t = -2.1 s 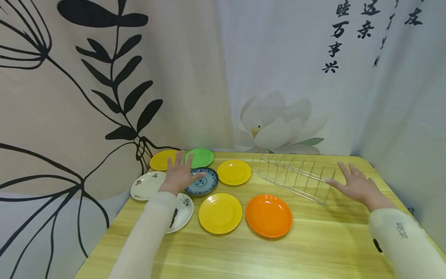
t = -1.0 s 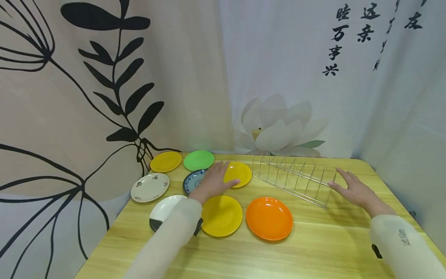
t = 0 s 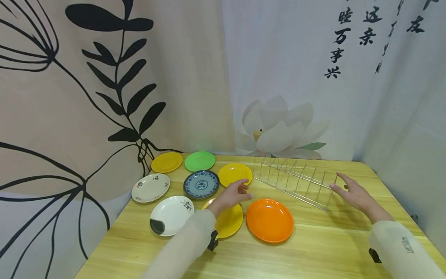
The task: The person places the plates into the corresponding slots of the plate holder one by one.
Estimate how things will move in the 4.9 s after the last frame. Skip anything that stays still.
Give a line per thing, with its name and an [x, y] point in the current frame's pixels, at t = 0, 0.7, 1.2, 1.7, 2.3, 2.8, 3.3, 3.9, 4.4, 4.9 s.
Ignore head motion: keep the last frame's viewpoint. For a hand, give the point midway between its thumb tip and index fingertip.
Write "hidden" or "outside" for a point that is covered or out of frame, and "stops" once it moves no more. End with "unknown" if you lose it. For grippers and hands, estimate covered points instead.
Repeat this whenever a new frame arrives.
orange plate: [270, 221] [270, 221] [270, 221] [270, 221] [271, 218] [272, 209] [273, 186] [285, 168] [302, 162] [314, 164]
left hand: [247, 187] [253, 198] [255, 202] [253, 204] [253, 200] [255, 192] [253, 175] [266, 161] [283, 157] [297, 158]

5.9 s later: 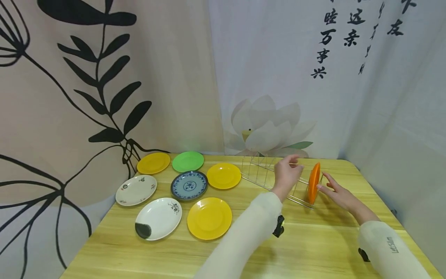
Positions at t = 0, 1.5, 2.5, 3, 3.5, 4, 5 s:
left hand: [298, 161] [209, 167] [138, 194] [133, 207] [139, 211] [139, 213] [133, 205]

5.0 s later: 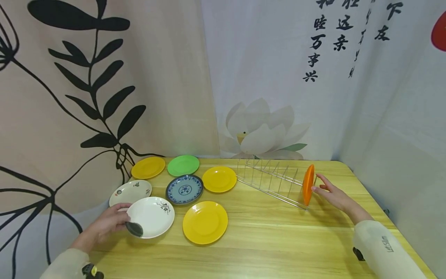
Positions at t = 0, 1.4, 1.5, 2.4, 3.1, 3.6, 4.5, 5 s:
white plate with dark patch: [150, 217] [184, 176] [187, 174] [219, 163] [239, 158] [258, 155] [285, 160] [294, 165]
left hand: [127, 211] [163, 168] [167, 167] [199, 155] [221, 149] [242, 148] [271, 151] [283, 154]

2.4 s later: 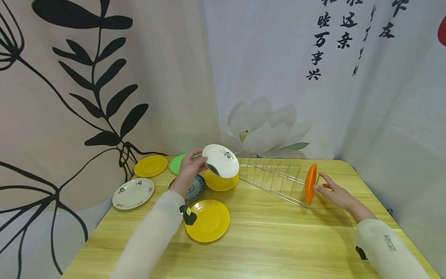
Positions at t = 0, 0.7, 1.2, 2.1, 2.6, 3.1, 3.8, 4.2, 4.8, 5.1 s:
white plate with dark patch: [221, 161] [241, 156] [261, 154] [288, 159] [297, 164] [301, 171] [300, 181] stops
left hand: [202, 154] [224, 148] [244, 146] [274, 150] [285, 153] [295, 160] [283, 163] [267, 163] [227, 161] [213, 160]

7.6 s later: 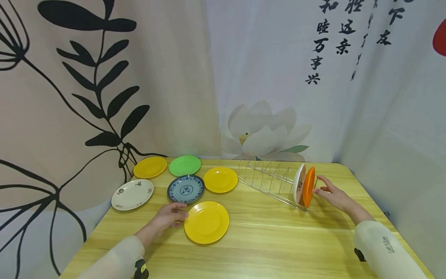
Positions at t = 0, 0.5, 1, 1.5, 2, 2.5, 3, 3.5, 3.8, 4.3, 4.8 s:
yellow plate: [206, 222] [207, 222] [208, 222] [210, 222] [210, 221] [212, 217] [217, 207] [223, 192] [228, 185] [237, 172] [245, 161]
left hand: [183, 212] [186, 211] [188, 210] [190, 212] [191, 210] [195, 201] [199, 193] [203, 182] [209, 176] [218, 164] [227, 154]

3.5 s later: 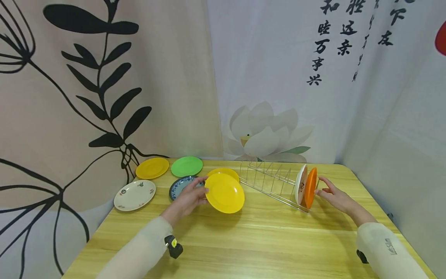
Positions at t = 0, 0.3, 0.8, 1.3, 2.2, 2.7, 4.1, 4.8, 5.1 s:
yellow plate: [224, 193] [229, 185] [238, 173] [246, 162] [263, 157] [275, 158] [291, 181] stops
left hand: [205, 183] [210, 177] [220, 165] [228, 155] [248, 151] [260, 150] [276, 167] [267, 165] [254, 162]

